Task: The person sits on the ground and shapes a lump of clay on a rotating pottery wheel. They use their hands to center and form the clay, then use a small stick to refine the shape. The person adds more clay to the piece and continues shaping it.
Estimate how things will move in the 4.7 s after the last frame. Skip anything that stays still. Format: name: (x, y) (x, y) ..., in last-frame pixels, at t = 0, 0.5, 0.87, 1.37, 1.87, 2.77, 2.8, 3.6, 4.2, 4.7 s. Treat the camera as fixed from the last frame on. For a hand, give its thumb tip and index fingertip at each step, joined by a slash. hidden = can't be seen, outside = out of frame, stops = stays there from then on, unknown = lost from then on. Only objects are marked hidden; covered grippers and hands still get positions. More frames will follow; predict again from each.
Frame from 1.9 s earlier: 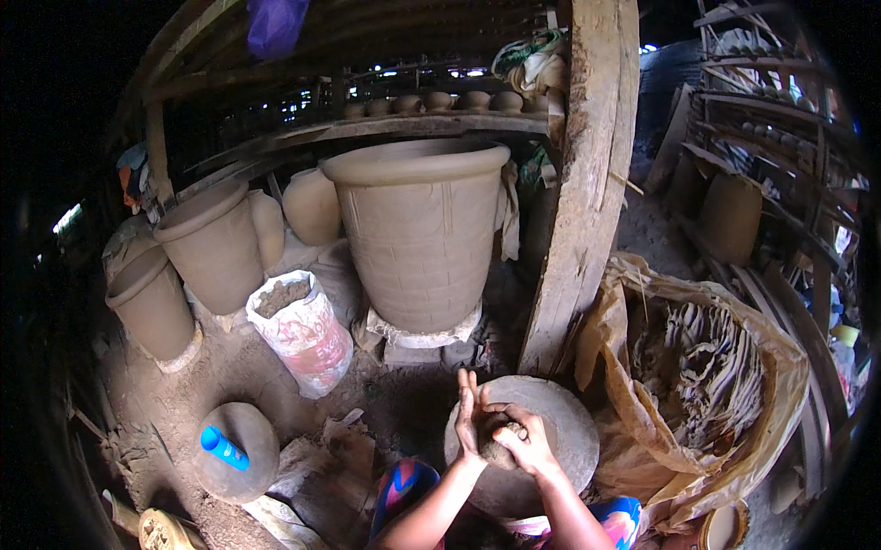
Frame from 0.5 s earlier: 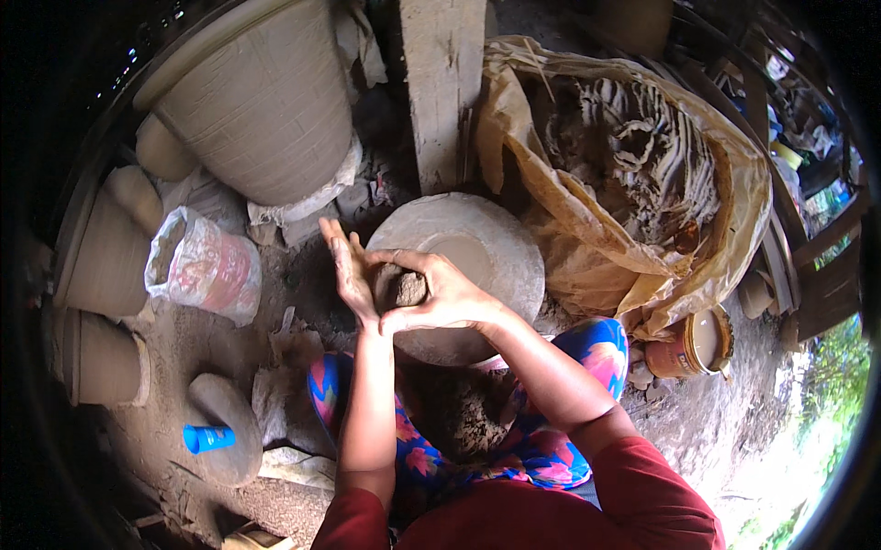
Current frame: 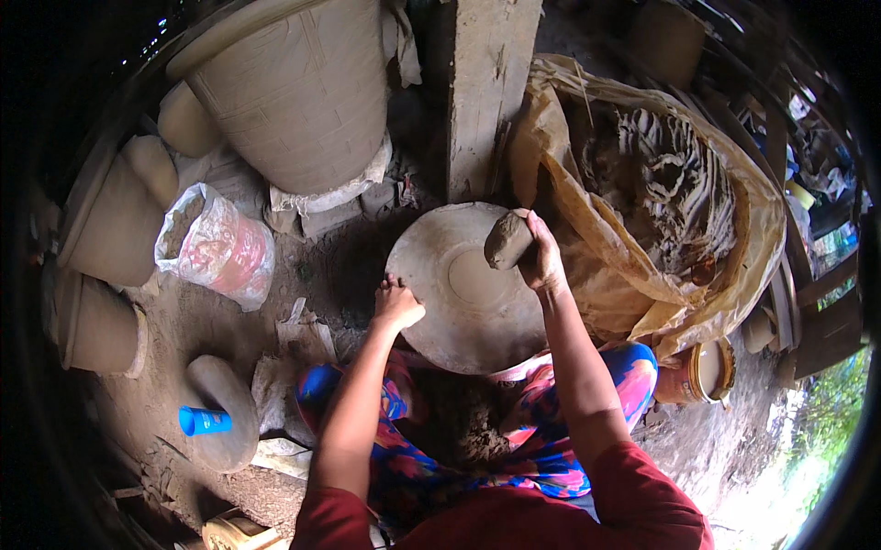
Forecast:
lump of clay: (508, 241) (481, 265) (474, 261) (479, 267) (475, 274) (478, 271) stops
left hand: (416, 298)/(398, 281) (424, 308)/(410, 296) (441, 331)/(431, 311) (435, 342)/(424, 330) (435, 344)/(426, 322) (421, 308)/(406, 289) (422, 323)/(407, 307) (437, 345)/(433, 335) (438, 346)/(429, 334) (435, 340)/(416, 327)
right hand: (537, 213)/(518, 212) (480, 232)/(502, 190) (431, 242)/(462, 194) (446, 278)/(486, 230) (455, 278)/(477, 247) (455, 287)/(475, 253) (454, 289)/(476, 252) (454, 284)/(481, 247) (453, 279)/(473, 257) (445, 279)/(473, 247)

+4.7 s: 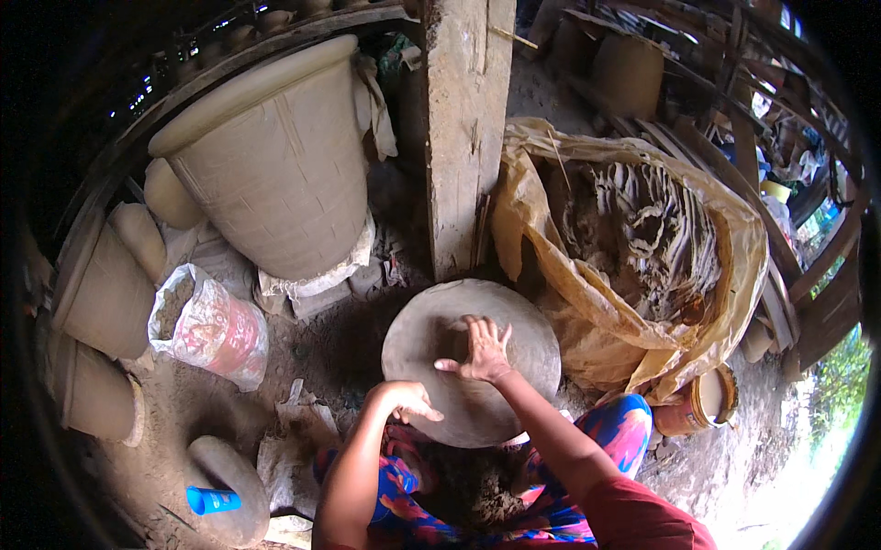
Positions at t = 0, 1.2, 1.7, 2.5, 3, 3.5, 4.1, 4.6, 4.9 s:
left hand: (437, 418)/(418, 406) (423, 373)/(401, 362) (422, 386)/(406, 372) (421, 371)/(406, 356) (418, 375)/(403, 371) (416, 364)/(398, 350) (418, 371)/(403, 368) (414, 359)/(398, 353) (414, 363)/(398, 361)
right hand: (441, 359)/(464, 324) (475, 293)/(481, 329) (478, 297)/(482, 331) (479, 299)/(486, 331) (504, 292)/(502, 329) (516, 292)/(507, 327) (487, 303)/(491, 338) (507, 301)/(500, 336) (491, 304)/(492, 338)

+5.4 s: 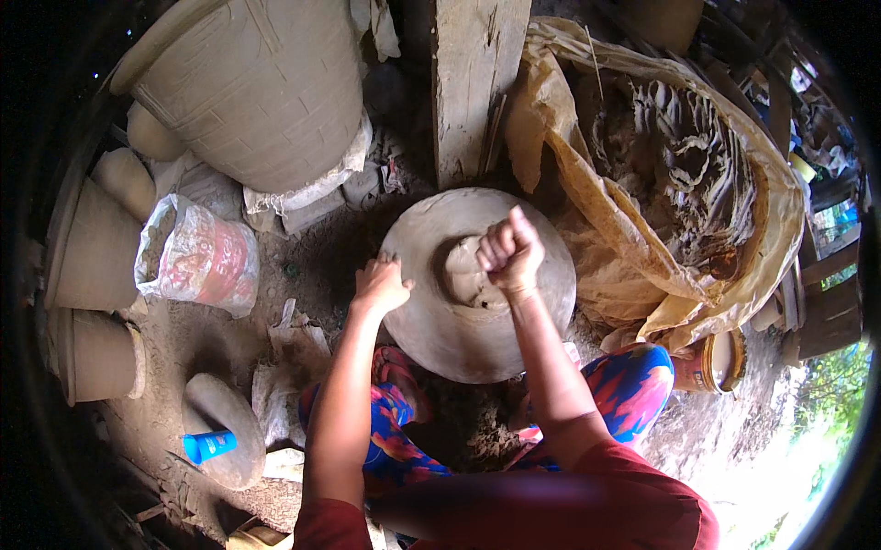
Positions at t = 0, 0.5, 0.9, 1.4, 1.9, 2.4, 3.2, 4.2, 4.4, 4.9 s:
left hand: (409, 270)/(395, 260) (411, 290)/(395, 280) (409, 281)/(391, 265) (412, 290)/(396, 280) (408, 279)/(392, 268) (407, 288)/(392, 283) (406, 284)/(395, 277) (408, 280)/(393, 277) (413, 277)/(400, 271) (406, 281)/(393, 259)
right hand: (519, 222)/(512, 261) (477, 232)/(486, 270) (487, 230)/(491, 270) (509, 234)/(501, 275) (478, 236)/(487, 275) (501, 234)/(496, 274) (504, 237)/(495, 277) (494, 239)/(490, 279) (490, 240)/(486, 279) (437, 231)/(459, 185)

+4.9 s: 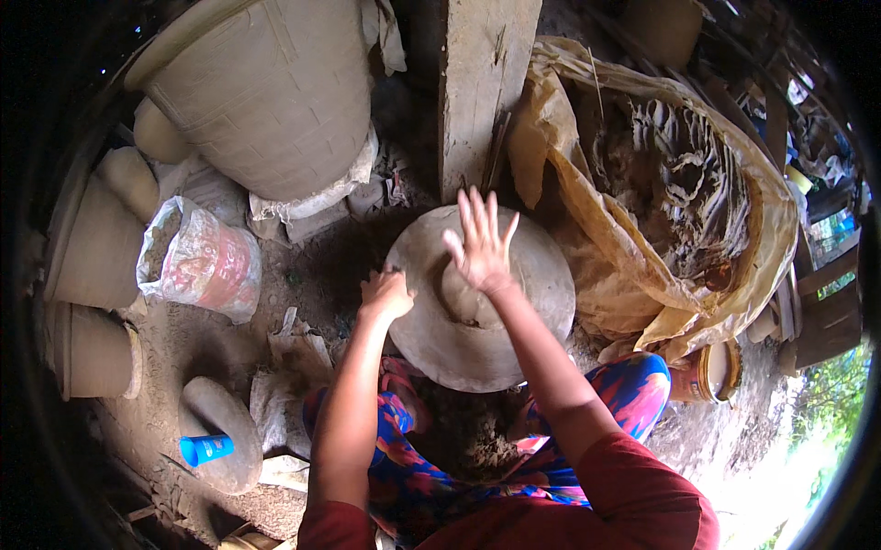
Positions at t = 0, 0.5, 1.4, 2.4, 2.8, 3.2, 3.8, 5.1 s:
thin wooden stick: (597, 85) (597, 85) (597, 85) (597, 85) (593, 80) (634, 67) (564, 252) (547, 253)
left hand: (409, 292)/(397, 270) (418, 309)/(405, 294) (420, 307)/(406, 296) (417, 282)/(402, 262) (419, 273)/(405, 263) (415, 272)/(396, 246) (465, 369)/(461, 368) (479, 392)/(484, 392)
right hand: (442, 243)/(464, 199) (444, 266)/(455, 228) (466, 250)/(491, 214) (435, 272)/(453, 241) (594, 115)/(604, 103) (602, 88)/(608, 81) (530, 269)/(536, 270) (520, 275)/(527, 269)

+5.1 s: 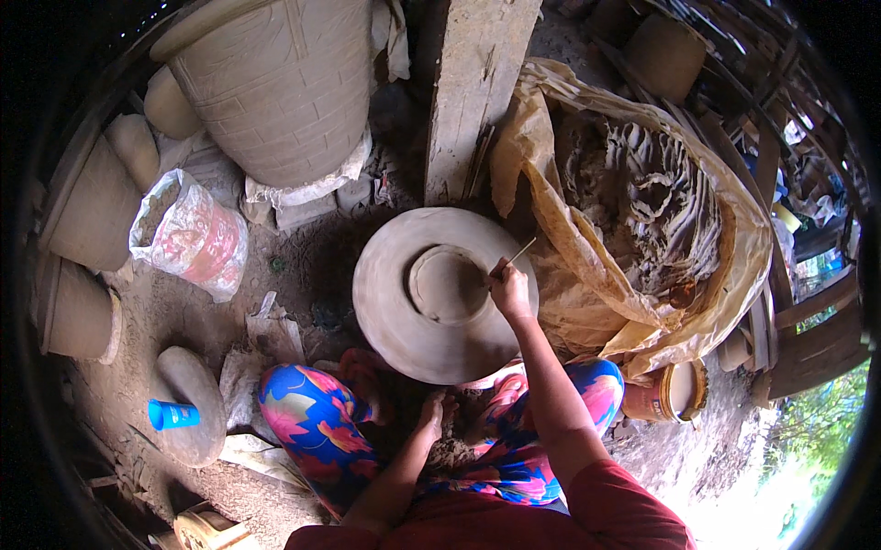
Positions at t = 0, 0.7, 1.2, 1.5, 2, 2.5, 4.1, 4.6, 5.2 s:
thin wooden stick: (513, 258) (513, 261) (511, 260) (511, 260) (520, 231) (577, 84) (573, 107) stops
left hand: (441, 391)/(446, 392) (350, 312)/(344, 312) (367, 290)/(350, 282) (366, 305)/(350, 303) (362, 293)/(348, 288) (361, 278)/(355, 279) (378, 307)/(347, 302) (390, 329)/(353, 327) (382, 326)/(369, 287)
right hand: (489, 279)/(495, 274) (486, 281)/(494, 279) (484, 283)/(493, 279) (483, 286)/(492, 284) (492, 263)/(498, 262) (577, 113)/(573, 110) (484, 278)/(493, 276) (485, 275)/(492, 271) (483, 277)/(486, 274)

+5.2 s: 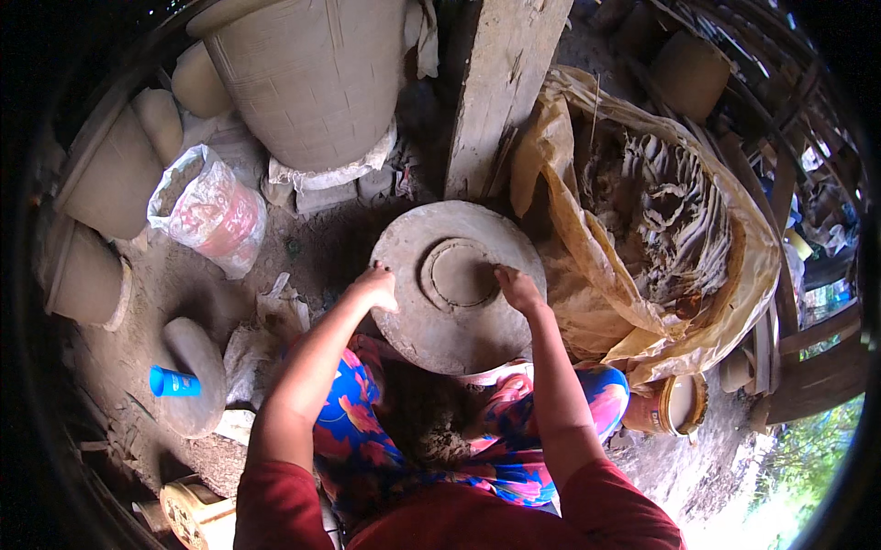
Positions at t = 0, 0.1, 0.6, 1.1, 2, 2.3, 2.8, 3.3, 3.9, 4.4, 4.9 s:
left hand: (393, 313)/(383, 275) (392, 315)/(382, 289) (398, 295)/(385, 275) (399, 306)/(384, 291) (392, 280)/(379, 263) (391, 298)/(380, 282) (395, 282)/(386, 267) (396, 303)/(384, 287) (395, 307)/(383, 291) (393, 285)/(387, 266) (394, 296)/(387, 280)
right hand: (495, 274)/(499, 272) (497, 273)/(500, 273) (504, 269)/(503, 257) (498, 276)/(502, 262) (496, 273)/(504, 256) (490, 281)/(503, 263) (495, 277)/(500, 262) (496, 276)/(495, 258) (496, 279)/(501, 262) (501, 264)/(504, 250) (506, 271)/(516, 254)

